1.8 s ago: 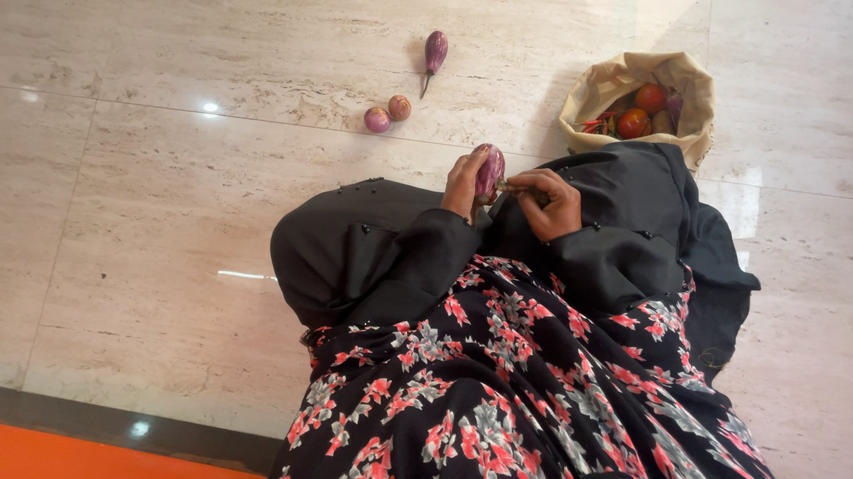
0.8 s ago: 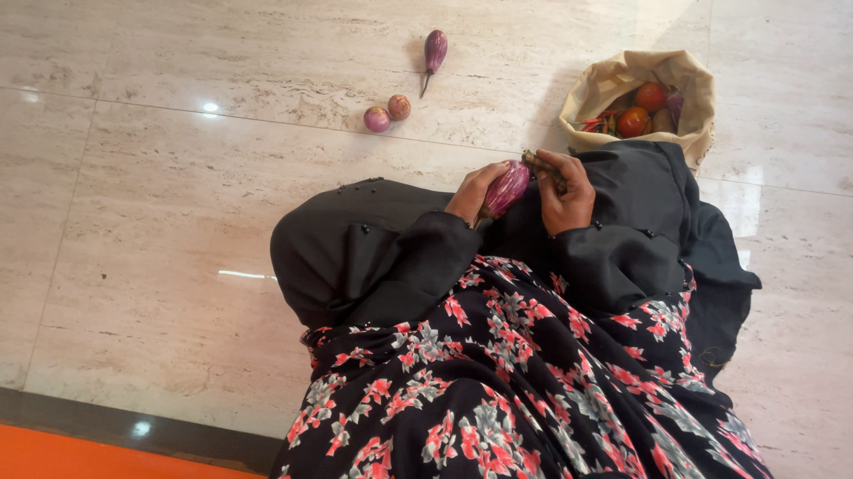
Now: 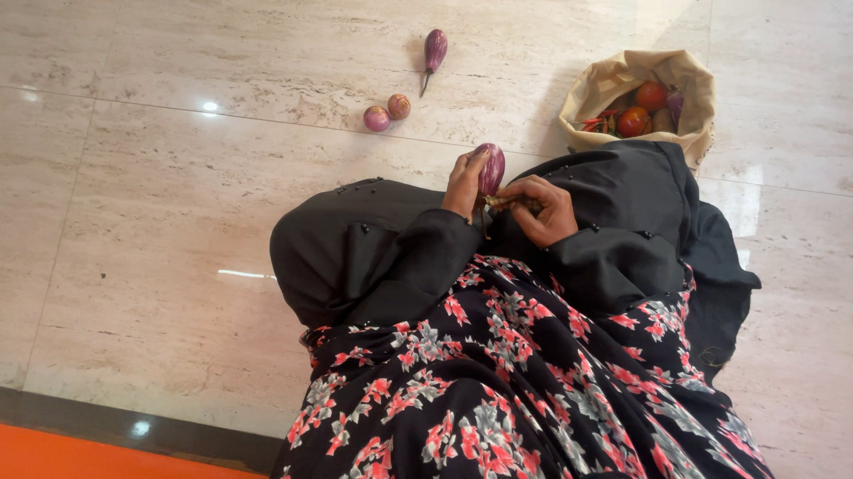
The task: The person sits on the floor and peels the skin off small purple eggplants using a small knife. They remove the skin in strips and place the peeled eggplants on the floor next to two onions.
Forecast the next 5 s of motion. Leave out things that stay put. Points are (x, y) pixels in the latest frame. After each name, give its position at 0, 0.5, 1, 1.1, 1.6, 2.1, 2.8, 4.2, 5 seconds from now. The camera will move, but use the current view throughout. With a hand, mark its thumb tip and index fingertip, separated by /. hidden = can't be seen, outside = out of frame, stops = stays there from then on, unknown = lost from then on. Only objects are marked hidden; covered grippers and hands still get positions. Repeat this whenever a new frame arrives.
small purple striped eggplant: (490, 169) (500, 182) (504, 184) (501, 183) (489, 168) (499, 181) stops
small knife: (508, 202) (537, 169) (537, 169) (534, 171) (507, 198) (535, 170) (525, 179) (533, 171) (532, 173)
left hand: (482, 152)/(487, 152) (497, 157)/(508, 163) (498, 158)/(513, 165) (494, 155)/(508, 164) (472, 148)/(484, 143) (503, 158)/(506, 161) (489, 152)/(494, 163) (502, 161)/(507, 164) (501, 161)/(499, 164)
right hand: (517, 205)/(504, 192) (540, 175)/(536, 156) (540, 176)/(537, 156) (536, 177)/(532, 160) (514, 201)/(504, 189) (539, 177)/(536, 158) (523, 182)/(521, 168) (530, 177)/(529, 160) (534, 177)/(531, 162)

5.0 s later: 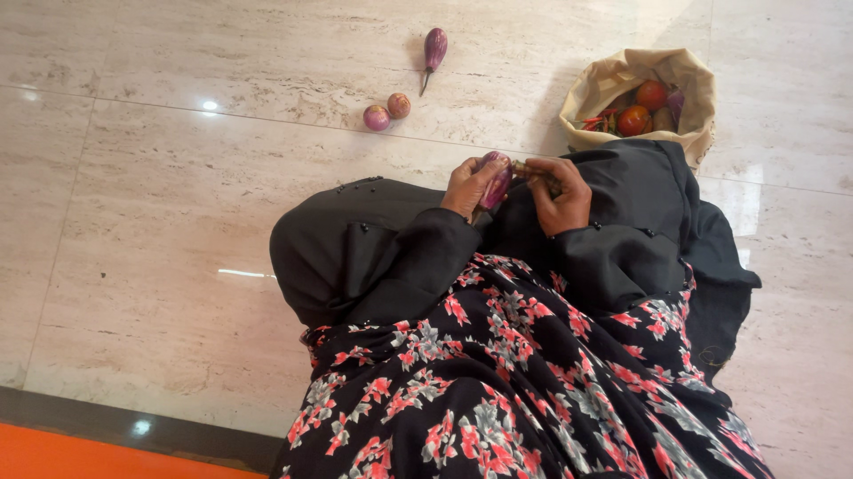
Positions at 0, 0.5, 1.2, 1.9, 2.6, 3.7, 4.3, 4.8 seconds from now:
small knife: (532, 173) (531, 172) (518, 190) (527, 180) (520, 187) (515, 189) (530, 174) (531, 171)
left hand: (500, 161)/(499, 165) (500, 160)/(508, 166) (499, 158)/(487, 159) (485, 150)/(497, 158) (499, 154)/(495, 154) (490, 149)/(482, 150) (499, 160)/(500, 163) (498, 160)/(508, 165)
right hand: (534, 177)/(531, 163) (534, 178)/(529, 162) (526, 192)/(515, 180) (529, 183)/(522, 166) (524, 190)/(513, 178) (514, 193)/(507, 180) (531, 181)/(527, 163) (529, 180)/(527, 159)

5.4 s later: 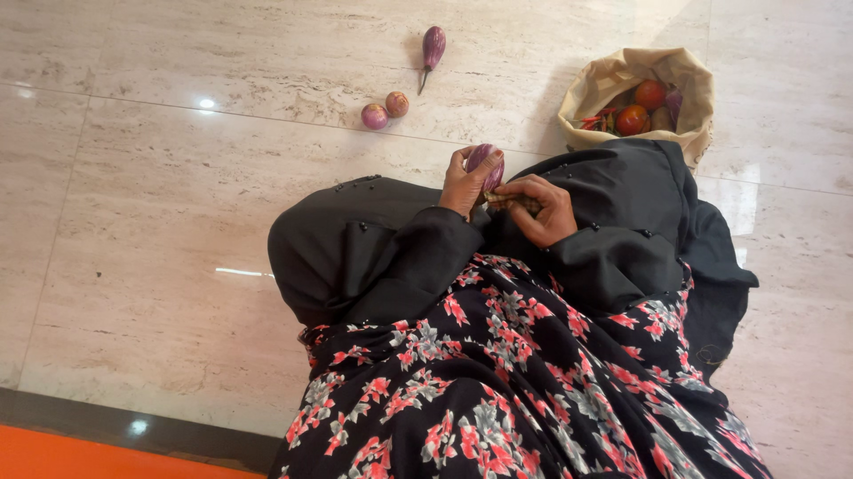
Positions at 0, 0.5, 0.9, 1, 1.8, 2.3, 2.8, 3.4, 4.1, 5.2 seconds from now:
small purple striped eggplant: (486, 168) (496, 180) (489, 169) (492, 173) (492, 181) (486, 171) (500, 193) (487, 172) (500, 185) (492, 175)
small knife: (507, 198) (535, 169) (507, 196) (508, 197) (525, 178) (506, 199) (535, 170) (512, 189) (540, 168) (517, 192)
left hand: (496, 155)/(482, 151) (505, 159)/(505, 163) (490, 150)/(491, 150) (494, 156)/(489, 158) (493, 154)/(498, 162) (496, 155)/(486, 155) (503, 165)/(514, 173) (479, 144)/(482, 148) (502, 161)/(509, 168) (500, 158)/(489, 154)
right hand: (513, 203)/(501, 190) (534, 176)/(536, 154) (508, 201)/(502, 186) (508, 201)/(501, 185) (522, 184)/(521, 166) (508, 202)/(499, 188) (534, 176)/(535, 154) (512, 195)/(506, 179) (535, 173)/(536, 155) (518, 196)/(510, 185)

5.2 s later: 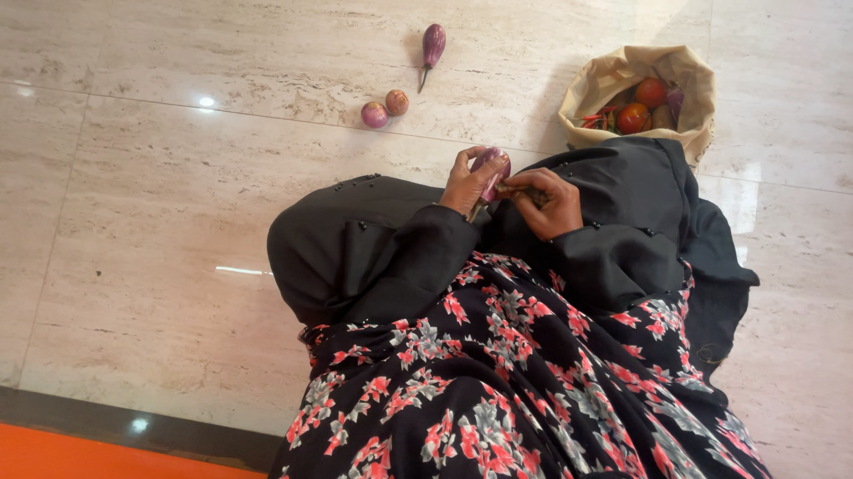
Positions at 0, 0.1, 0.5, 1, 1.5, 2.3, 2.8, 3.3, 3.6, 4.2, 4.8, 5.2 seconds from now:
small purple striped eggplant: (492, 173) (493, 176) (502, 183) (486, 168) (497, 176) (486, 167) (502, 184) (493, 176) (499, 186) (499, 194) (492, 184) (502, 206)
small knife: (517, 190) (528, 181) (538, 171) (514, 189) (534, 170) (513, 190) (543, 169) (529, 181) stops
left hand: (500, 156)/(489, 151) (499, 157)/(493, 155) (500, 160)/(510, 162) (489, 148)/(485, 149) (503, 160)/(504, 156) (494, 152)/(483, 146) (514, 179)/(514, 165) (502, 168)/(498, 155) (512, 185)/(512, 168) (513, 198)/(519, 178) (504, 181)/(505, 166) (512, 204)/(518, 187)
right hand: (517, 194)/(510, 183) (528, 183)/(523, 171) (535, 175)/(532, 155) (516, 194)/(507, 178) (537, 177)/(531, 162) (514, 195)/(506, 183) (547, 177)/(540, 159) (539, 186)/(527, 172) stops

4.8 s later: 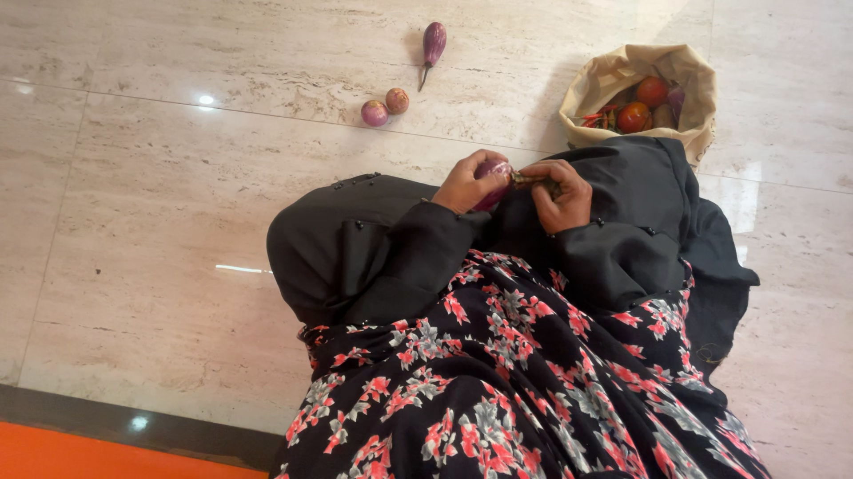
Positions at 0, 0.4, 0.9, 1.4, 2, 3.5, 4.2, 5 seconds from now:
small purple striped eggplant: (492, 182) (501, 204) (483, 172) (490, 176) (490, 182) (486, 171) (478, 167) (499, 182)
small knife: (532, 180) (535, 178) (527, 185) (527, 179) (529, 179) (525, 180) (508, 191) (532, 171)
left hand: (504, 179)/(505, 164) (512, 202)/(518, 185) (487, 153)/(489, 152) (495, 157)/(496, 154) (505, 164)/(501, 165) (500, 157)/(493, 155) (500, 157)/(482, 146) (506, 166)/(499, 160)
right hand: (539, 184)/(525, 173) (544, 183)/(528, 171) (535, 190)/(520, 177) (527, 184)/(519, 166) (529, 183)/(524, 169) (523, 185)/(521, 172) (515, 197)/(506, 183) (527, 178)/(525, 156)

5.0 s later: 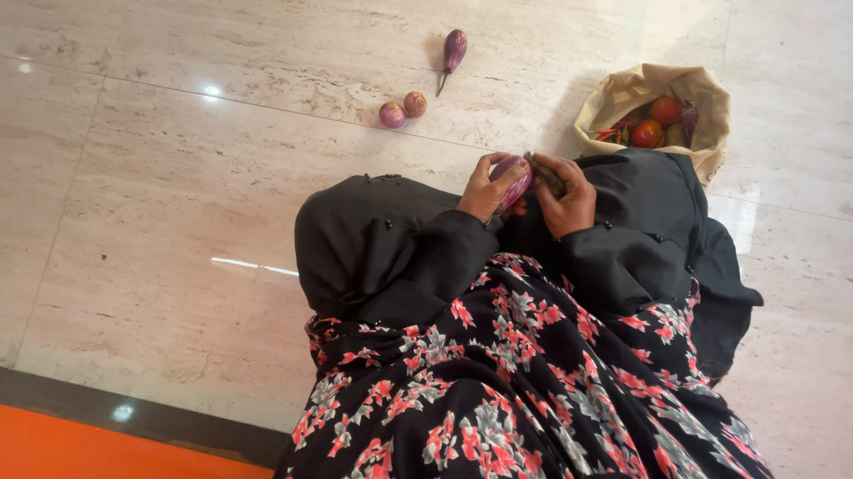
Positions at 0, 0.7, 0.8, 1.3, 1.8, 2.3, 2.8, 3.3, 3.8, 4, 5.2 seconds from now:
small purple striped eggplant: (510, 182) (502, 170) (503, 180) (506, 181) (494, 167) (508, 188) (501, 193) (497, 199) (498, 209) (489, 198) (469, 184)
small knife: (545, 173) (523, 195) (535, 184) (542, 177) (515, 199) (549, 173) (535, 170) (526, 168) (526, 175) (525, 174) (508, 197)
left hand: (520, 167)/(511, 160) (503, 156)/(504, 155) (501, 161)/(505, 159) (497, 156)/(508, 160) (499, 151)/(489, 143) (505, 166)/(518, 165) (501, 168)/(505, 171) (494, 170)/(508, 174) (499, 180)/(510, 188) (477, 171)/(495, 176) (485, 177)/(465, 174)
right hand: (540, 180)/(540, 158) (518, 199)/(515, 187) (531, 186)/(529, 174) (536, 181)/(534, 164) (521, 203)/(509, 191) (547, 180)/(544, 163) (541, 176)/(527, 162) (534, 170)/(521, 161) (534, 179)/(521, 167) (531, 182)/(518, 167) (508, 203)/(496, 186)

